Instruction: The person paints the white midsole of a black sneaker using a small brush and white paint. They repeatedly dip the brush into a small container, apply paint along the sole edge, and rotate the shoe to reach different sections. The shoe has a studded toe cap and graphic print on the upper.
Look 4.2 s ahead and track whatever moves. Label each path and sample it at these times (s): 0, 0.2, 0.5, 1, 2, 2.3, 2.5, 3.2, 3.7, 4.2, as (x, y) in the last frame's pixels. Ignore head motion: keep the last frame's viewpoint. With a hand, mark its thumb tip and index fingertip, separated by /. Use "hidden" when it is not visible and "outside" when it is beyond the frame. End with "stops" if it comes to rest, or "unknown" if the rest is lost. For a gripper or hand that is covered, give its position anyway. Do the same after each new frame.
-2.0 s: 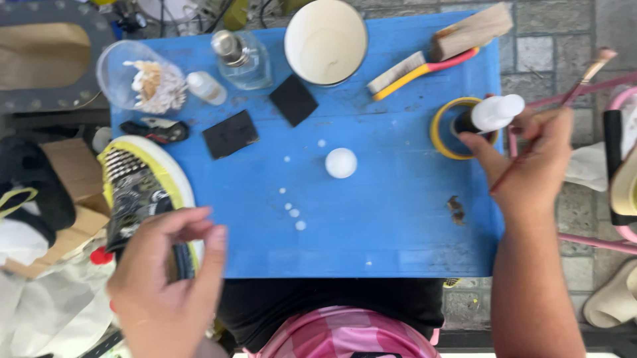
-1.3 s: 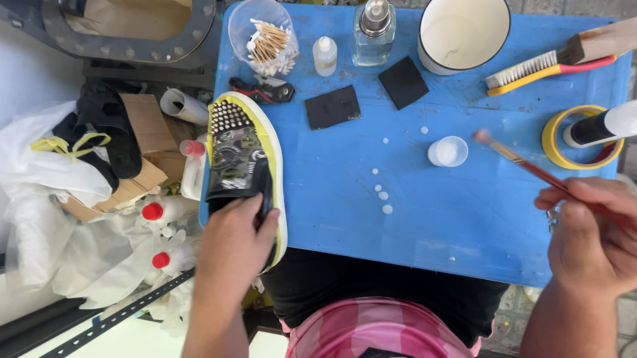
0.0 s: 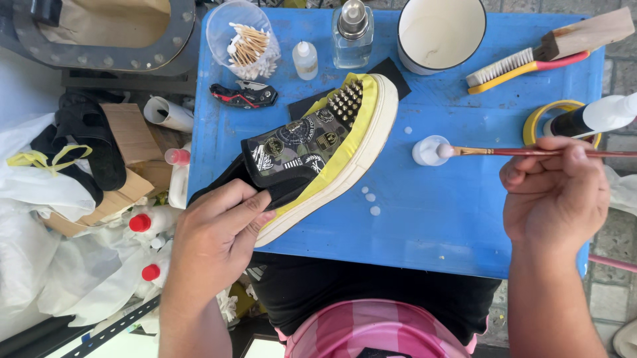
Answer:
black studded sneaker with white sole: (304, 162) (311, 163) (322, 161) (329, 159) (327, 150) (327, 148) (326, 146) (321, 158) (335, 158) (342, 155)
small red-handled paintbrush: (542, 152) (530, 173) (505, 234) (481, 255) (481, 234) (491, 225) (519, 213) (527, 158) (531, 155) (499, 244)
left hand: (268, 212)/(269, 194) (278, 210)/(282, 193) (291, 213)/(294, 195) (302, 212)/(307, 192) (304, 208)/(305, 185) (307, 204)/(304, 184) (308, 203)/(303, 184) (304, 208)/(297, 190) (317, 204)/(313, 184) (327, 201)/(322, 181)
right hand: (577, 155)/(544, 160) (574, 176)/(533, 176) (495, 229)/(492, 203) (471, 258)/(468, 226) (468, 236)/(464, 212) (485, 225)/(482, 199) (509, 210)/(495, 191) (503, 151)/(488, 156) (556, 159)/(524, 164) (487, 233)/(483, 206)

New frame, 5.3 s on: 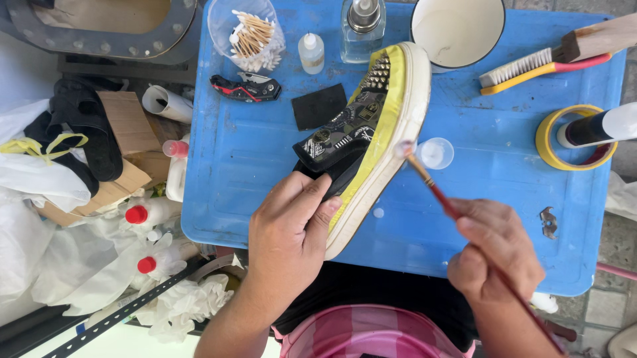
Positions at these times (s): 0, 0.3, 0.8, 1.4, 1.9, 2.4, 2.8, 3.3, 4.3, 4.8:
black studded sneaker with white sole: (361, 149) (355, 147) (354, 150) (349, 145) (331, 157) (307, 167) (301, 163) (302, 164) (297, 159) (294, 158)
small red-handled paintbrush: (488, 255) (473, 259) (509, 248) (468, 263) (465, 240) (437, 282) (454, 245) (458, 204) (500, 232) (530, 168)
left hand: (338, 199)/(330, 177) (332, 197)/(322, 174) (330, 201)/(320, 177) (330, 197)/(319, 173) (319, 224)/(309, 202) (313, 238)/(305, 215) (315, 236)/(301, 206) (315, 241)/(302, 207) (322, 247)/(292, 201) (322, 242)/(289, 200)
right hand: (474, 248)/(472, 219) (456, 261)/(453, 229) (514, 249)/(505, 219) (463, 257)/(455, 226) (453, 240)/(453, 210) (412, 277)/(412, 243) (431, 253)/(425, 219) (449, 214)/(438, 184) (499, 222)/(489, 203) (507, 159)/(494, 161)

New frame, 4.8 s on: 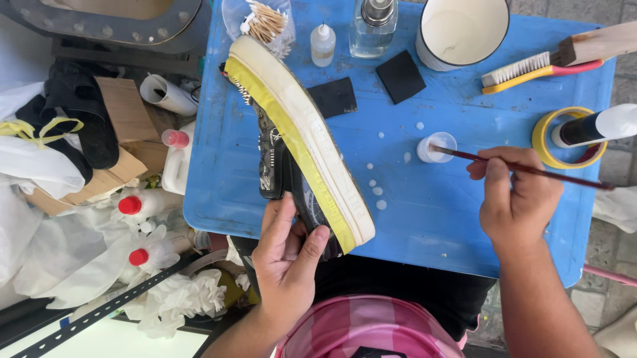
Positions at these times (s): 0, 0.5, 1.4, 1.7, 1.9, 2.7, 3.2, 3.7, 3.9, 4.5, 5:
black studded sneaker with white sole: (297, 149) (299, 151) (307, 152) (303, 150) (305, 149) (289, 146) (283, 142) (278, 137) (276, 137) (263, 135) (251, 140)
small red-handled paintbrush: (522, 167) (527, 154) (476, 196) (475, 223) (467, 226) (468, 243) (467, 207) (465, 251) (470, 230) (463, 241) (442, 218)
left hand: (322, 235)/(291, 191) (323, 231)/(292, 185) (329, 235)/(298, 187) (327, 233)/(295, 185) (328, 232)/(296, 184) (323, 222)/(285, 178) (321, 223)/(281, 177) (322, 214)/(282, 170) (319, 213)/(277, 169) (312, 209)/(267, 169) (308, 215)/(255, 177)
right hand: (500, 157)/(487, 160) (534, 154)/(512, 157) (478, 205)/(461, 187) (467, 220)/(452, 203) (450, 227)/(438, 207) (454, 236)/(442, 217) (465, 211)/(449, 194) (457, 243)/(446, 224) (469, 234)/(459, 215) (456, 235)/(444, 218) (434, 222)/(422, 202)

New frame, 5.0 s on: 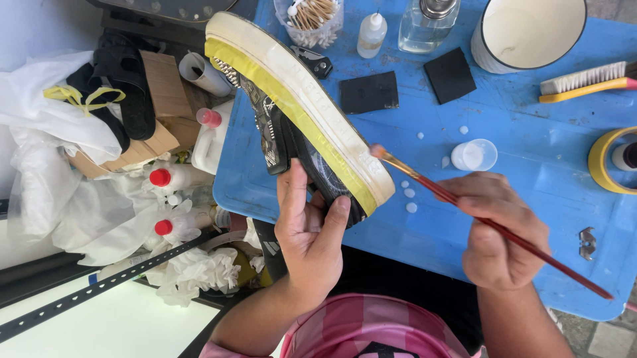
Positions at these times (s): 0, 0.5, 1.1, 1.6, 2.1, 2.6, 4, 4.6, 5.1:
black studded sneaker with white sole: (297, 119) (284, 122) (265, 137) (278, 139) (296, 131) (286, 138) (242, 114) (245, 103) (252, 142)
small red-handled paintbrush: (492, 224) (494, 248) (576, 185) (565, 159) (519, 215) (506, 224) (469, 188) (477, 199) (486, 264)
left hand: (343, 203)/(298, 158) (336, 204)/(289, 161) (327, 215)/(261, 160) (346, 216)/(275, 158) (356, 207)/(285, 148) (344, 204)/(274, 142) (301, 180)/(230, 116) (305, 175)/(238, 112) (320, 196)/(243, 139)
right hand: (482, 227)/(470, 205) (484, 247)/(475, 230) (550, 172)/(539, 173) (586, 161)/(562, 165) (522, 214)/(503, 197) (502, 227)/(485, 208) (453, 188)/(435, 170) (453, 192)/(437, 175) (471, 254)/(456, 234)

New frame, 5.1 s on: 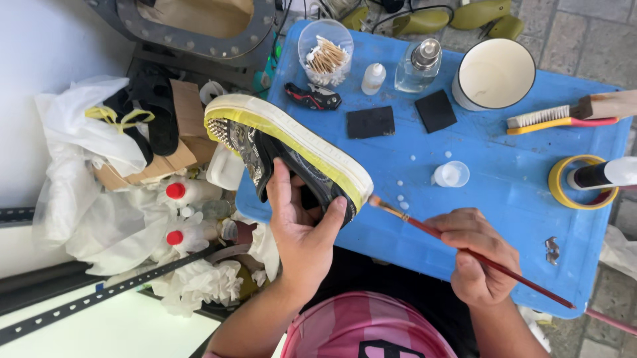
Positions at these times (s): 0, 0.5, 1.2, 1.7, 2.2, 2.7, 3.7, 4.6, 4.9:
black studded sneaker with white sole: (287, 155) (292, 170) (294, 167) (298, 164) (305, 163) (304, 162) (323, 151) (337, 157) (338, 156)
small red-handled paintbrush: (472, 254) (449, 215) (556, 221) (534, 187) (550, 193) (540, 205) (476, 215) (484, 237) (478, 223)
left hand: (339, 200)/(279, 153) (338, 212)/(280, 166) (348, 206)/(301, 162) (362, 209)/(305, 161) (362, 220)/(311, 153) (362, 226)/(339, 211) (371, 182)/(344, 169) (391, 146)/(361, 152) (394, 145)/(363, 151)
right hand: (460, 246)/(449, 231) (457, 218)/(440, 210) (547, 215)/(532, 212) (513, 179)/(504, 180) (552, 190)/(531, 191) (553, 205)/(531, 207) (476, 216)/(462, 201) (484, 240)/(479, 222) (482, 223)/(468, 214)

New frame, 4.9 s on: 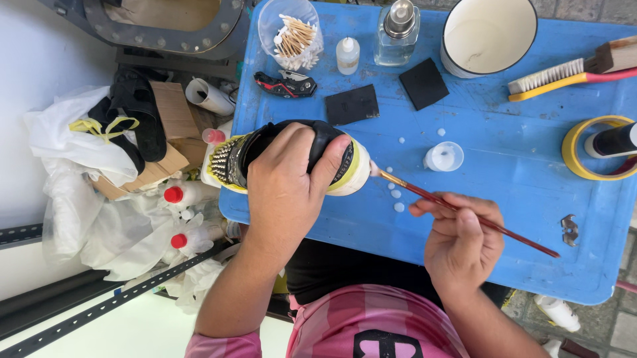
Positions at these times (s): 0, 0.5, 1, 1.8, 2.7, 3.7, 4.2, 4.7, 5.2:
black studded sneaker with white sole: (289, 159) (294, 158) (296, 156) (298, 157) (298, 160) (297, 163) (285, 169) (263, 183) (266, 185)
small red-handled paintbrush: (464, 212) (419, 272) (478, 233) (438, 265) (438, 248) (441, 254) (473, 245) (516, 184) (533, 169)
left hand: (348, 140)/(317, 151) (361, 131)/(330, 145) (366, 127)/(330, 144) (369, 120)/(335, 136) (370, 115)/(337, 132) (363, 112)/(331, 132) (350, 120)/(321, 140) (331, 143)/(304, 160) (327, 185)/(309, 171)
right hand: (469, 212)/(452, 203) (414, 265)/(415, 243) (478, 228)/(466, 207) (438, 265)/(436, 242) (434, 255)/(431, 229) (444, 253)/(438, 232) (477, 245)/(473, 227) (496, 170)/(493, 175) (518, 161)/(503, 167)

